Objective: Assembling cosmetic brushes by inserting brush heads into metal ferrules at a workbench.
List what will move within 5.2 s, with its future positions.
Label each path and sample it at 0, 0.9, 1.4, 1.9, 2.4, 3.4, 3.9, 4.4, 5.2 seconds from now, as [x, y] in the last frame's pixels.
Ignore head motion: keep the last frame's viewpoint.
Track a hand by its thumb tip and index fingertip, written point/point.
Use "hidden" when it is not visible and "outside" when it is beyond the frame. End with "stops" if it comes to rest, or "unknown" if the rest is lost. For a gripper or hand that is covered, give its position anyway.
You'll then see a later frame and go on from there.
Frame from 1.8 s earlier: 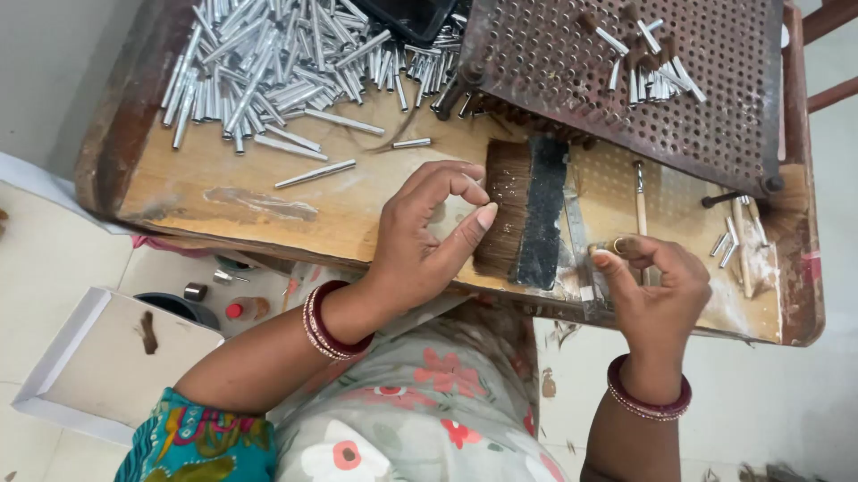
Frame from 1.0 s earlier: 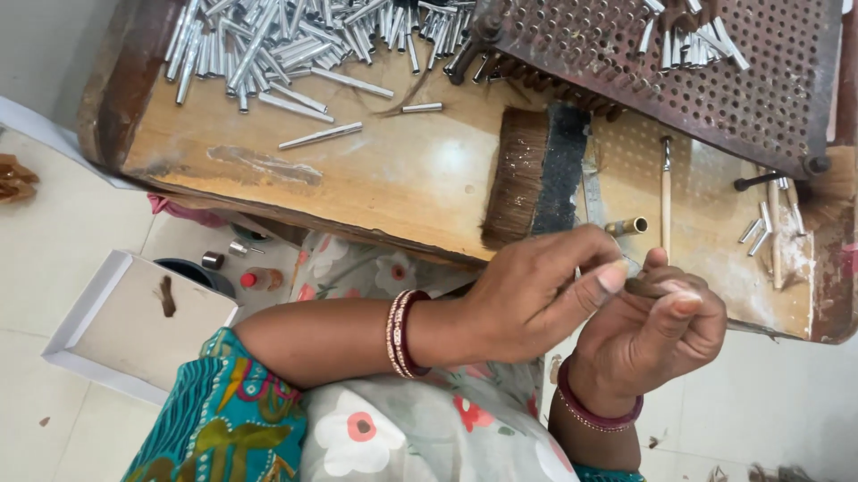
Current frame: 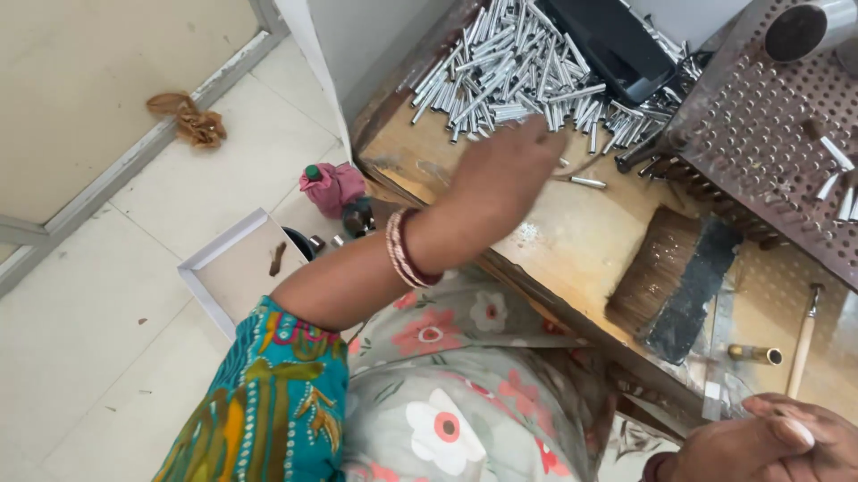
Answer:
thin wooden-handled tool with metal tip: [803, 348] [803, 348] [803, 348] [803, 348] [803, 348] [803, 348] [803, 348] [803, 348] [682, 381]
silver metal ferrule: hidden [668, 307] [684, 383] [684, 382] [674, 384] [669, 376] [671, 399] [682, 338] [652, 278]
small tuft of brown bristles: hidden hidden [716, 401] [714, 402] [698, 405] hidden hidden hidden hidden
left hand: [538, 167]/[554, 150] [655, 335]/[672, 323] [647, 382]/[673, 371] [643, 365]/[680, 357] [648, 375]/[676, 367] [651, 378]/[663, 362] [649, 390]/[659, 376] [675, 359]/[687, 348] [644, 287]/[650, 285]
right hand: [796, 428]/[785, 415] [743, 417]/[736, 407] [744, 412]/[726, 397] [734, 417]/[716, 397] [686, 393]/[709, 395] [653, 467]/[724, 379] [685, 397]/[691, 393] [676, 384]/[686, 373] [696, 418]/[717, 421]

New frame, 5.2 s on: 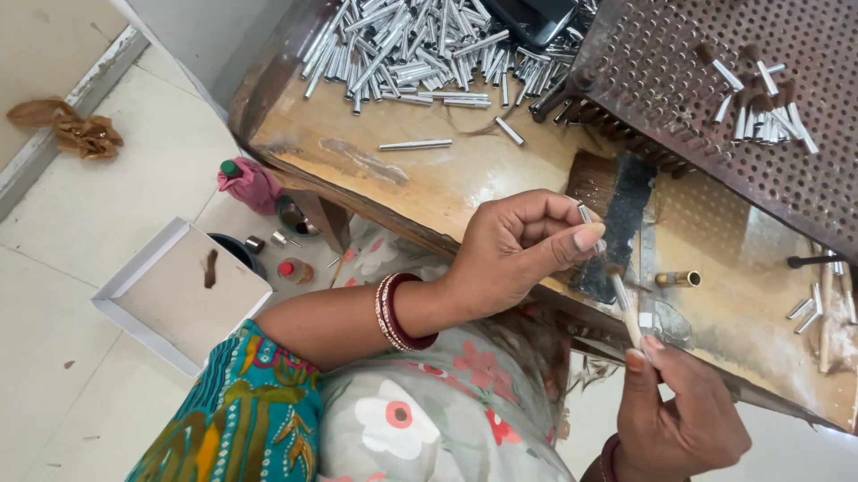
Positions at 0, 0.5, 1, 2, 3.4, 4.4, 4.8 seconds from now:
thin wooden-handled tool with metal tip: [630, 319] [622, 311] [771, 271] stops
silver metal ferrule: [590, 225] [591, 236] [618, 286] [616, 335] [653, 363] hidden hidden
left hand: [583, 235]/[590, 232] [587, 247]/[580, 250] [617, 303]/[602, 299] [613, 297]/[611, 305] [585, 370]/[576, 359] [625, 293]/[623, 189] [565, 234]/[568, 176]
right hand: [649, 349]/[667, 348] [626, 332]/[643, 333] [643, 333]/[663, 311] [607, 356]/[616, 340] [660, 366]/[663, 363] [614, 283]/[628, 278] [573, 257]/[584, 258]

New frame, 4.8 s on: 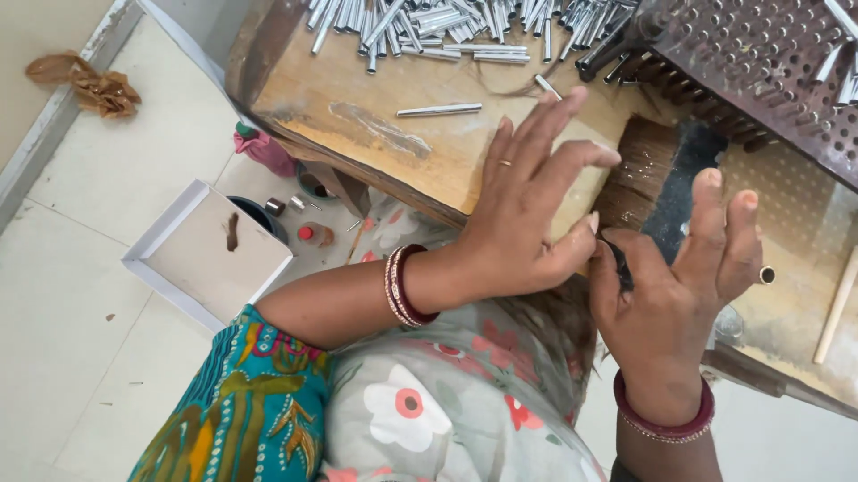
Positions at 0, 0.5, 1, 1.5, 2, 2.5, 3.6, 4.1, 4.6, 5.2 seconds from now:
brass tube mould: [764, 276] [764, 276] [764, 276] [764, 276] [764, 276] hidden [755, 261] stops
small tuft of brown bristles: [599, 237] [615, 233] [672, 302] [671, 325] hidden hidden hidden hidden hidden [793, 297]
left hand: [595, 219]/[604, 152] [597, 246]/[597, 228] [660, 292]/[628, 283] [661, 293]/[643, 288] [692, 321]/[672, 314] [748, 271]/[796, 225] [643, 204]/[620, 192] [611, 180]/[588, 182] [611, 186]/[586, 186] [692, 267]/[684, 225]
right hand: [601, 242]/[613, 243] [624, 237]/[634, 244] [663, 300]/[694, 306] [725, 334]/[721, 327] [694, 330]/[690, 321] [765, 270]/[756, 280] [710, 252]/[731, 263] [711, 251]/[730, 264] [707, 253]/[734, 258] [849, 322]/[827, 315]

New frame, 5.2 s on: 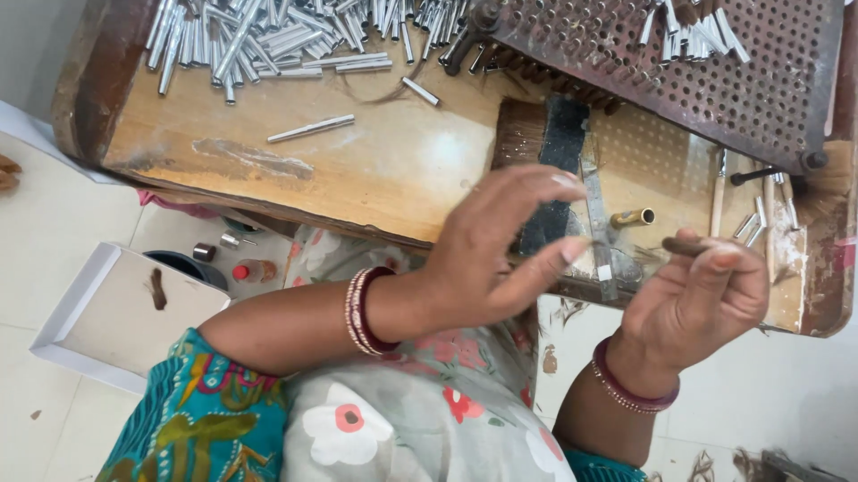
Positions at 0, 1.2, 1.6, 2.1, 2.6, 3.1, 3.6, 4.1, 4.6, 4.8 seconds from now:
silver metal ferrule: hidden hidden hidden [584, 283] [581, 292] [565, 284] [560, 292] [585, 271] [535, 220] [514, 205]
small tuft of brown bristles: [684, 246] [678, 271] [636, 270] [610, 289] [606, 301] [597, 292] [597, 299] hidden hidden hidden
left hand: [573, 240]/[560, 202] [426, 56]/[425, 52] [447, 98]/[450, 76] [548, 280]/[575, 262] [557, 292]/[578, 272] [553, 293]/[565, 274] [554, 307]/[568, 285] [485, 186]/[504, 172] [536, 242]/[533, 237] [516, 221]/[516, 217]
right hand: [729, 260]/[714, 257] [682, 286]/[686, 270] [653, 282]/[664, 262] [636, 301]/[622, 284] [599, 301]/[612, 284] [601, 307]/[627, 273] [582, 402]/[645, 283] [610, 287]/[615, 271] [670, 251]/[674, 247] [667, 287]/[678, 290]

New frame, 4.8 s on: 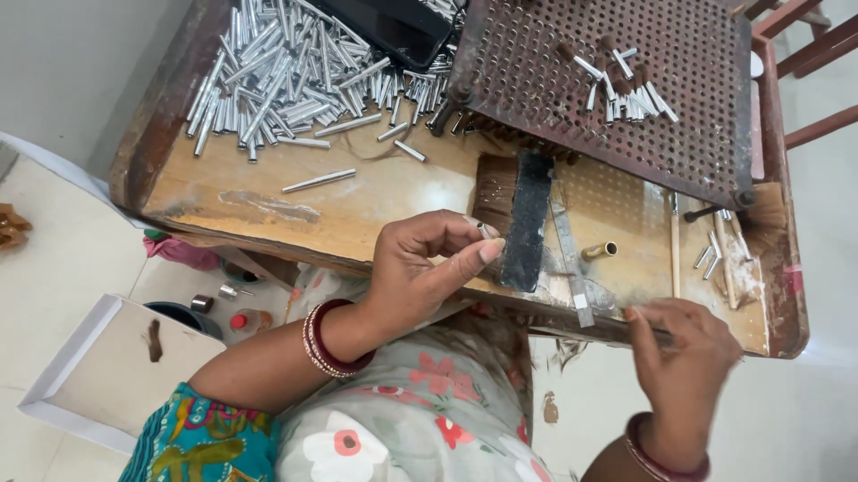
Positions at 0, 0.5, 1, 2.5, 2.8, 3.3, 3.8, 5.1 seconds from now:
thin wooden-handled tool with metal tip: [676, 245] [674, 232] [542, 307] [665, 270] stops
silver metal ferrule: [487, 234] [480, 230] [495, 237] [536, 310] [532, 314] [539, 308] [609, 332] [543, 283]
small tuft of brown bristles: hidden hidden hidden hidden hidden [544, 282] [610, 308] [543, 269]
left hand: [489, 248]/[489, 245] [481, 247]/[482, 239] [490, 249]/[497, 243] [521, 285]/[525, 291] [515, 279]/[518, 291] [536, 313]/[534, 316] [542, 371]/[530, 340] [537, 292]/[533, 278]
right hand: [635, 305]/[645, 307] [678, 253]/[698, 258] [559, 318]/[571, 316] [539, 326]/[543, 310] [538, 337]/[541, 319] [524, 338]/[542, 334] [612, 347]/[619, 341] [541, 303]/[547, 299]

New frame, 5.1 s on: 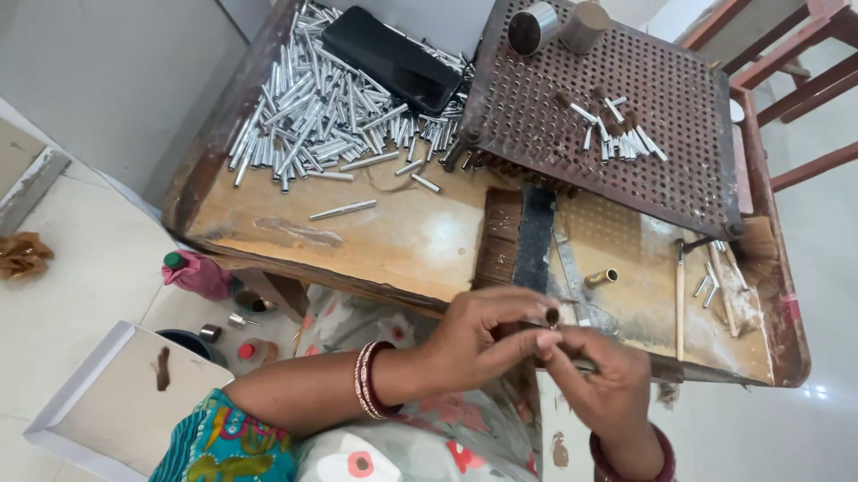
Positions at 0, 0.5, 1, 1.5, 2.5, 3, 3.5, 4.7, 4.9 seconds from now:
small tuft of brown bristles: hidden hidden hidden [500, 313] [509, 304] [551, 321] hidden hidden hidden
left hand: [546, 335]/[543, 323] [503, 312]/[500, 243] [527, 349]/[512, 268] [469, 282]/[462, 242] [498, 313]/[495, 295] [519, 314]/[504, 299] [542, 342]/[526, 346] [620, 344]/[639, 289] [628, 317]/[634, 281]
right hand: [550, 349]/[556, 345] [615, 226]/[645, 211] [541, 339]/[556, 332] [504, 321]/[511, 319] [515, 301]/[529, 307] [562, 326]/[584, 329] [548, 349]/[555, 336] [653, 308]/[650, 311] [636, 311]/[635, 316]

